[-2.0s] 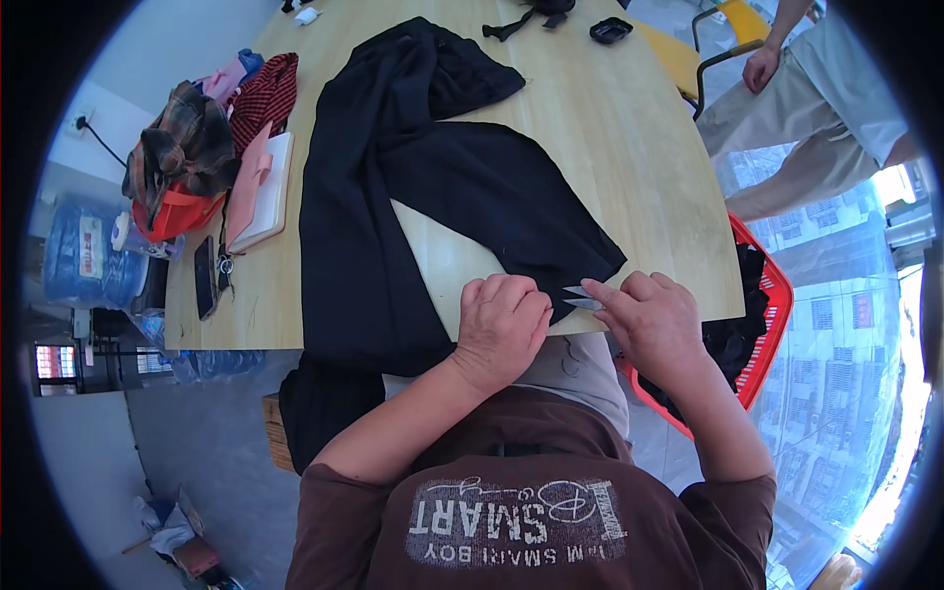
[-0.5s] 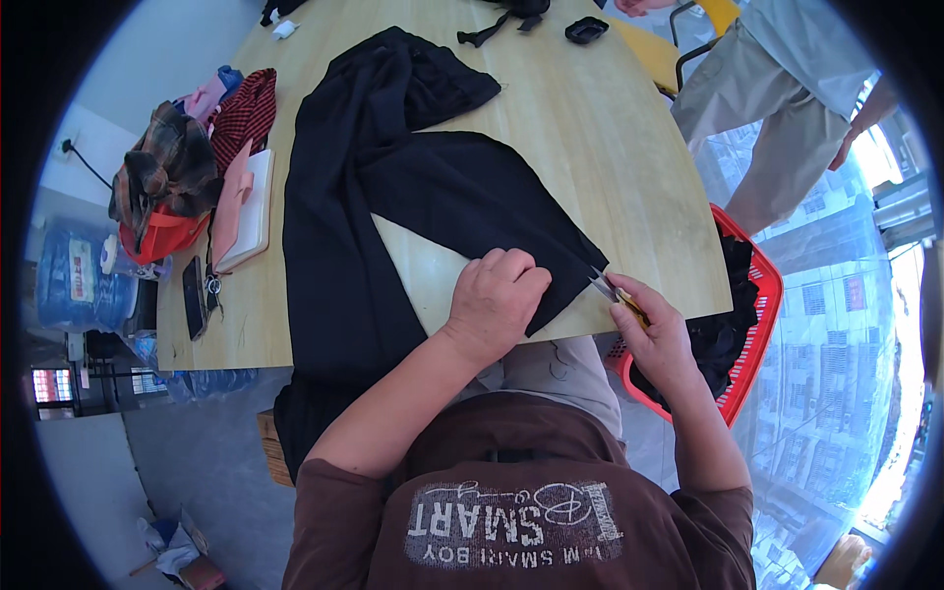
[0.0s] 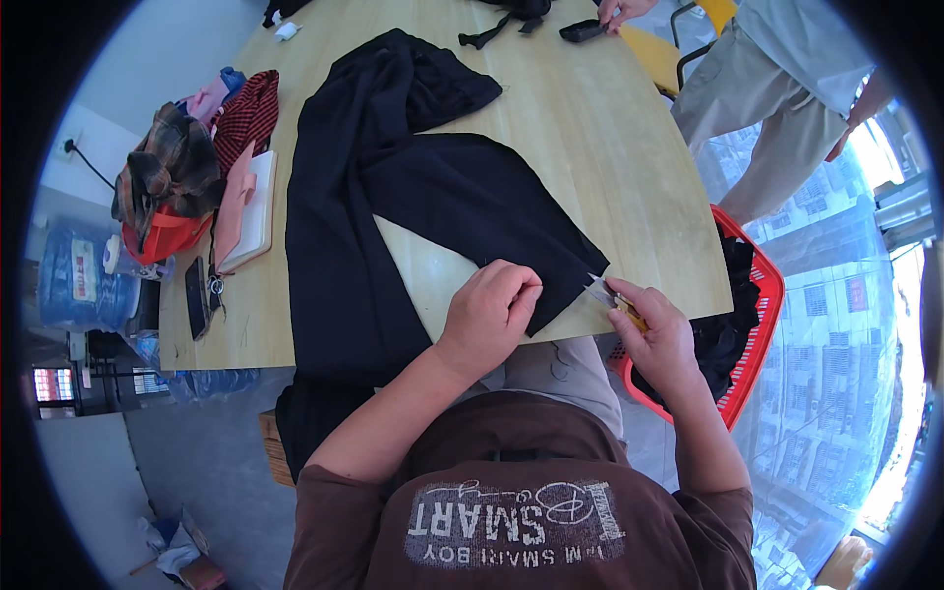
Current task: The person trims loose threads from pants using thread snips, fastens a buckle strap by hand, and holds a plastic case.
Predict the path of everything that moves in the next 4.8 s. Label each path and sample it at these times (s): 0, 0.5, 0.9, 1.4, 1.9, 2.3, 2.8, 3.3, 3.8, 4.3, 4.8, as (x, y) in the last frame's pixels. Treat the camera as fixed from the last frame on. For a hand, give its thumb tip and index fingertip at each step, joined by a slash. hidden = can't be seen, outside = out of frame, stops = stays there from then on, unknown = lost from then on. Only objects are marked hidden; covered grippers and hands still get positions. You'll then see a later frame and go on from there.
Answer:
thread snips: (614, 298) (608, 296) (590, 275) (573, 257) (571, 260) (574, 260) (571, 260) (578, 257) (571, 257) hidden hidden
left hand: (534, 301)/(535, 291) (566, 298)/(549, 292) (553, 296)/(548, 295) stops
right hand: (617, 314)/(615, 284) (619, 313)/(616, 282) (597, 289)/(598, 258) (580, 271)/(584, 245) (579, 272)/(584, 247) (579, 274)/(583, 248) (578, 273)/(584, 247) (577, 275)/(582, 249) (579, 270)/(584, 247) (578, 274)/(585, 251) (571, 271)/(577, 245)

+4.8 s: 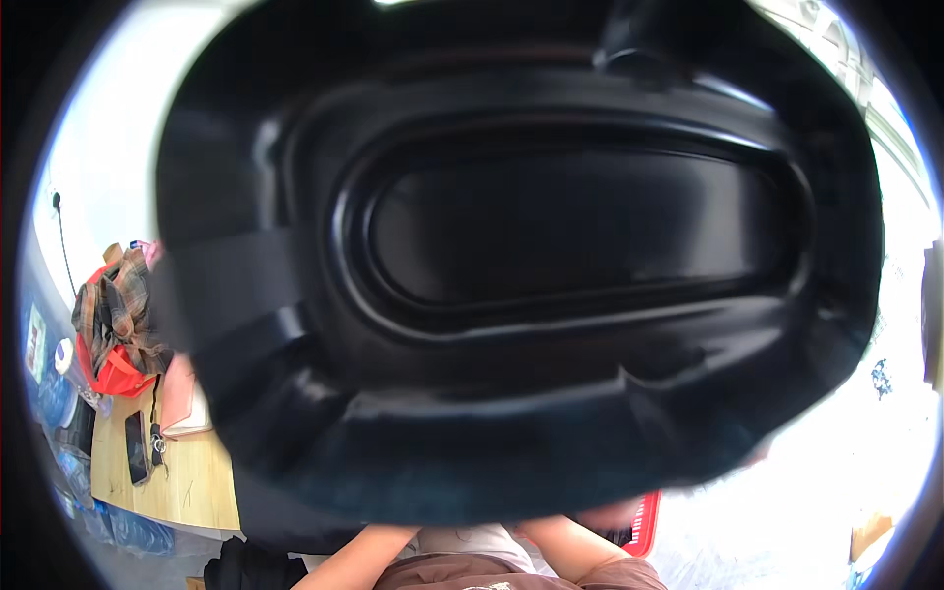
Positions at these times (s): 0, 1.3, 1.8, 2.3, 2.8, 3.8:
left hand: (441, 476)/(436, 473) (423, 431)/(427, 404) (417, 427)/(419, 406) outside (563, 582)/(583, 577) (394, 427)/(389, 407)

